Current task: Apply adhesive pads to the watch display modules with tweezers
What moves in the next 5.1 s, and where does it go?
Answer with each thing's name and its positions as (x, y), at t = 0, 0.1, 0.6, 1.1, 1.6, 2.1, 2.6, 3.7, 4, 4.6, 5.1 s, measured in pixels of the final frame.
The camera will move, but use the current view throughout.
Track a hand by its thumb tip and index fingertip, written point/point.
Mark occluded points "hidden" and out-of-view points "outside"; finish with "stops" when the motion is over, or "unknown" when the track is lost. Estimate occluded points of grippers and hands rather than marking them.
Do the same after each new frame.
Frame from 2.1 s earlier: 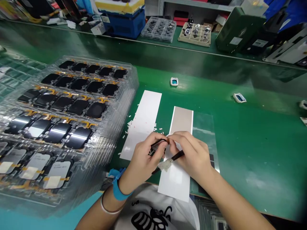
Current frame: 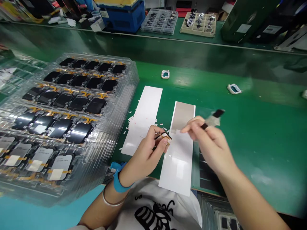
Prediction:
black tweezers with taped handle: (206, 125) (229, 121) (207, 125) (251, 158) (238, 160) (238, 161) (238, 162) (248, 141) (259, 144) (273, 180) (267, 174)
watch display module: (163, 137) (170, 142) (183, 153) (174, 138) (177, 141) (177, 141) (175, 141) (202, 157) (198, 157) (193, 143) (193, 142)
small gray adhesive pad: hidden hidden (175, 131) (186, 142) (181, 142) (181, 142) (179, 142) hidden hidden hidden hidden
left hand: (167, 139)/(166, 139) (172, 144)/(173, 144) (181, 155)/(184, 152) (176, 136)/(176, 138) (177, 136)/(182, 137) (177, 136)/(182, 137) (179, 137)/(177, 139) (204, 159)/(204, 159) (200, 157)/(203, 157) (195, 148)/(203, 127) (195, 148)/(200, 127)
right hand: (191, 124)/(181, 132) (210, 118)/(194, 129) (184, 125)/(188, 127) (213, 144)/(226, 147) (204, 146)/(216, 151) (204, 145)/(215, 150) (201, 147)/(211, 152) (221, 138)/(225, 139) (229, 139)/(236, 140) (217, 158)/(241, 162) (214, 155)/(238, 158)

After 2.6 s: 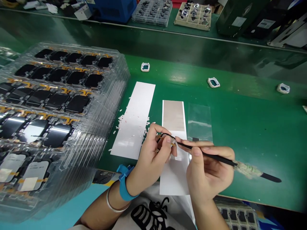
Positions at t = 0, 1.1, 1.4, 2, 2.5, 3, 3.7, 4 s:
black tweezers with taped handle: (229, 162) (240, 138) (250, 141) (263, 180) (257, 174) (257, 177) hidden hidden
watch display module: (166, 140) (194, 155) (190, 155) (185, 142) (184, 141) (184, 141) (187, 145) (32, 170)
left hand: (170, 136)/(168, 138) (197, 157)/(197, 157) (192, 156)/(195, 155) (187, 147)/(196, 126) (187, 147)/(192, 125) (185, 145)/(193, 123) (187, 151)/(197, 138) outside/(15, 161)
right hand: (192, 147)/(203, 152) (213, 136)/(218, 137) (221, 136)/(228, 137) (208, 157)/(232, 163) (205, 154)/(229, 158) (205, 154)/(229, 158) unknown

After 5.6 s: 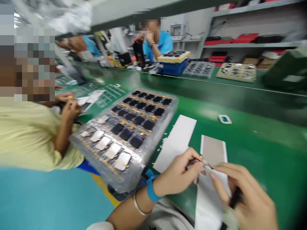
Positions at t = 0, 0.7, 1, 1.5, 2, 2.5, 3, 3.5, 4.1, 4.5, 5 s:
black tweezers with taped handle: (232, 204) (211, 200) (216, 199) (210, 194) (229, 174) (234, 176) (234, 183) (228, 176) (276, 172) (281, 181) (286, 182)
watch display module: (197, 162) (192, 168) (191, 167) (192, 168) (191, 164) (192, 165) (193, 167) (194, 166) (231, 200) (230, 197) (231, 194)
white backing sheet with gray pads: (212, 182) (212, 182) (212, 182) (212, 182) (212, 182) (212, 182) (212, 182) (212, 182) (216, 188) stops
small gray adhesive pad: hidden hidden hidden hidden hidden hidden hidden hidden (225, 172) (225, 172) (234, 173)
left hand: (205, 164)/(203, 167) (201, 169)/(202, 171) (200, 167)/(202, 171) (200, 168)/(201, 173) (196, 163)/(193, 164) (199, 167)/(195, 166) (197, 165)/(196, 166) (199, 167)/(196, 165) (229, 203)/(229, 205) (227, 197)/(231, 196) (230, 194)/(234, 196)
right hand: (216, 176)/(215, 171) (207, 172)/(203, 166) (206, 170)/(201, 166) (206, 169)/(201, 168) (203, 162)/(199, 165) (201, 166)/(200, 172) (202, 167)/(202, 171) (206, 166)/(199, 163) (258, 165)/(249, 170) (247, 169)/(253, 173) (260, 173)/(269, 178)

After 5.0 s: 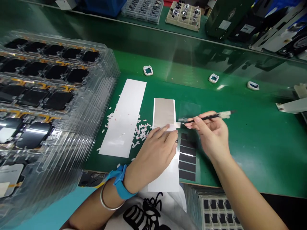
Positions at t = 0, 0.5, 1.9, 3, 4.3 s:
black tweezers with taped handle: (209, 117) (229, 152) (243, 146) (231, 136) (232, 165)
watch display module: (176, 142) (166, 135) (166, 139) (176, 143) (171, 136)
small gray adhesive pad: (177, 125) (173, 140) (169, 137) hidden hidden
left hand: (175, 143)/(178, 143) (164, 131)/(168, 131) (174, 138)/(167, 135) (180, 146)/(183, 145) (173, 141)/(180, 119)
right hand: (194, 117)/(200, 118) (202, 143)/(212, 145) (214, 134)/(223, 137) (208, 131)/(214, 133) (191, 146)/(206, 151)

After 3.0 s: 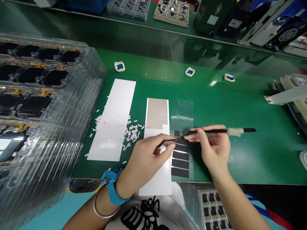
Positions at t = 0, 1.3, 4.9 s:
black tweezers with taped handle: (220, 131) (216, 162) hidden
watch display module: (167, 142) (161, 136) hidden
left hand: (171, 144)/(174, 144) (162, 141)/(168, 118) outside
right hand: (198, 128)/(204, 129) (178, 145)/(191, 149) unknown

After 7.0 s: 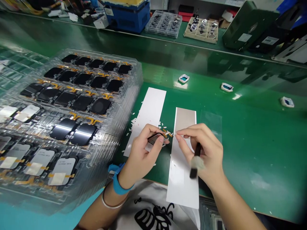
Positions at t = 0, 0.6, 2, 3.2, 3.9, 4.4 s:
black tweezers with taped handle: (197, 157) (177, 157) (193, 144) (227, 134) (250, 142) (259, 173)
watch display module: (156, 139) (161, 141) (161, 140) (190, 160) (188, 146) (192, 147)
small gray adhesive pad: hidden hidden hidden (193, 135) (206, 138) (196, 149)
left hand: (163, 136)/(163, 137) (168, 138)/(169, 139) (164, 138)/(164, 138) (191, 163)/(194, 166) (192, 150)/(192, 150) (193, 142)/(194, 141)
right hand: (179, 136)/(177, 134) (176, 137)/(172, 136) (169, 138)/(168, 142) (207, 131)/(206, 134) (233, 138)/(237, 139) (229, 157)/(240, 162)

